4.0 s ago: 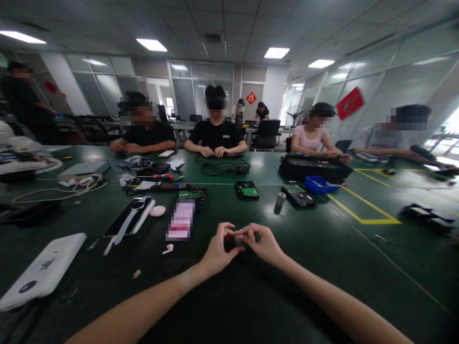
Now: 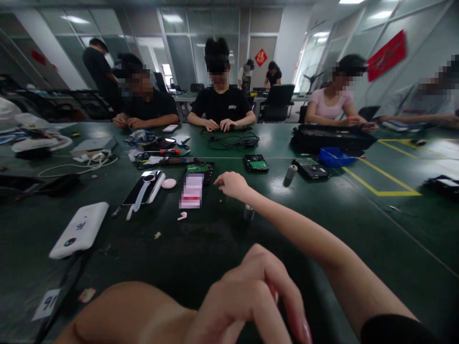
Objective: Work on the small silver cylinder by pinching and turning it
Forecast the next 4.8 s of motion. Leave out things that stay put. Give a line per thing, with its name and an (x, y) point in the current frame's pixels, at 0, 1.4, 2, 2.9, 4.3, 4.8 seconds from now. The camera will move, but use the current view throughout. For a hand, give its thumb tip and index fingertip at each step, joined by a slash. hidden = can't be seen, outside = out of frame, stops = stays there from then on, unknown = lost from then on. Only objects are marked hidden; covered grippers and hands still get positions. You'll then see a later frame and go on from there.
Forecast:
left hand: outside (255, 215)/(252, 202) (255, 215)/(252, 203) (255, 216)/(253, 203) (254, 215)/(251, 204) (253, 212)/(250, 195)
right hand: (221, 191)/(216, 186) (254, 200)/(257, 197) (254, 201)/(255, 198) (254, 198)/(264, 198) (251, 205)/(248, 203) (264, 196)/(258, 199)

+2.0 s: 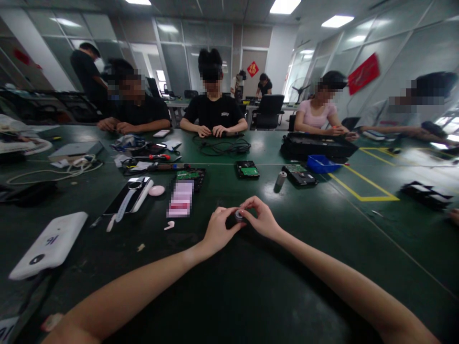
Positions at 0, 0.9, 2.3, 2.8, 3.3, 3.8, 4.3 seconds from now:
left hand: (244, 224)/(241, 211) (244, 224)/(242, 210) (243, 224)/(241, 212) (242, 220)/(238, 203) (243, 214)/(241, 205) (223, 201)/(216, 195) (215, 208)/(215, 201)
right hand: (242, 209)/(244, 206) (243, 206)/(252, 206) (240, 213)/(236, 211) (252, 204)/(247, 207) (239, 226)/(235, 211) stops

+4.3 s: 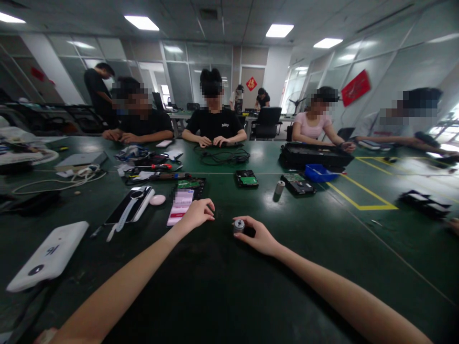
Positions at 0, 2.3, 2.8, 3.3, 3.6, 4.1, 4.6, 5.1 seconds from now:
right hand: (238, 236)/(234, 220) (243, 228)/(238, 220) (239, 221)/(238, 223) (258, 208)/(256, 210) (271, 220)/(270, 220) (264, 219)/(263, 214) (240, 222)/(242, 221) (240, 221)/(244, 214)

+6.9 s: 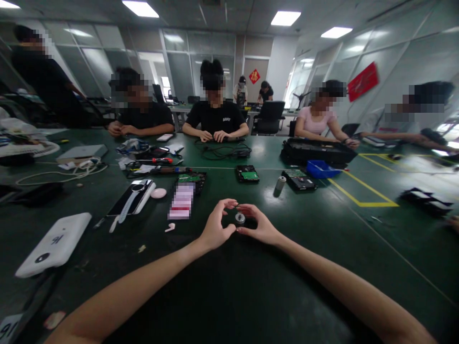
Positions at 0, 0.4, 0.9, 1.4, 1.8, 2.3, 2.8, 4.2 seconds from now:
left hand: (233, 225)/(238, 204) (241, 215)/(241, 209) (244, 216)/(243, 212) (244, 215)/(237, 214) (245, 218)/(244, 214) (228, 202)/(221, 200) (207, 209)/(205, 203) (237, 216)/(246, 216)
right hand: (238, 228)/(239, 208) (237, 229)/(235, 217) (237, 229)/(235, 216) (238, 229)/(235, 217) (237, 229)/(236, 219) (237, 229)/(235, 217) (237, 230)/(235, 216) (237, 230)/(236, 220)

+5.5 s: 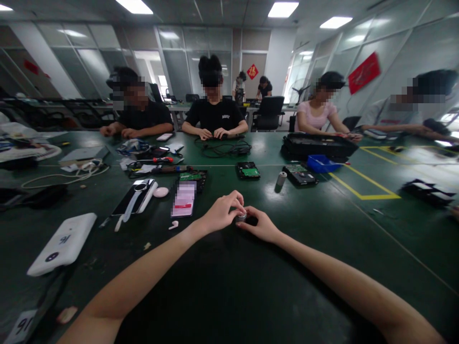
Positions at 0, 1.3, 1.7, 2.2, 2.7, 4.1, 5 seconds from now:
left hand: (244, 212)/(245, 210) (249, 228)/(243, 196) (247, 227)/(243, 211) stops
right hand: (239, 225)/(238, 215) (244, 222)/(240, 207) (243, 216)/(237, 212) (241, 211)/(238, 213) (241, 212)/(238, 212) (243, 209)/(254, 213) (246, 204)/(249, 202)

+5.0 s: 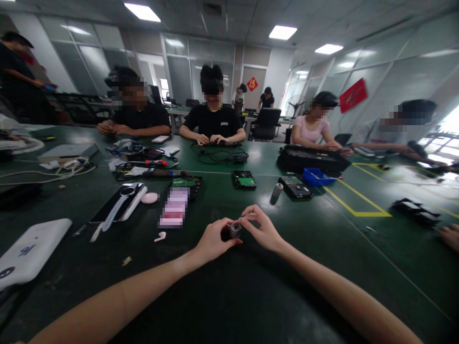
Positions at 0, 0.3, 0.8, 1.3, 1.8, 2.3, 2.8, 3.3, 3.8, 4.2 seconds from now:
left hand: (242, 242)/(239, 226) (241, 242)/(238, 227) (242, 243)/(237, 228) (242, 243)/(237, 229) (242, 243)/(237, 228) (242, 243)/(238, 228) (227, 235)/(235, 217) (240, 227)/(238, 216) (223, 214)/(219, 208) (207, 228)/(212, 219)
right hand: (242, 218)/(245, 216) (238, 226)/(242, 219) (249, 215)/(261, 217) (271, 224)/(280, 226) (250, 222)/(258, 224) (238, 225)/(248, 227) (233, 241)/(233, 221) (233, 240)/(230, 226) stops

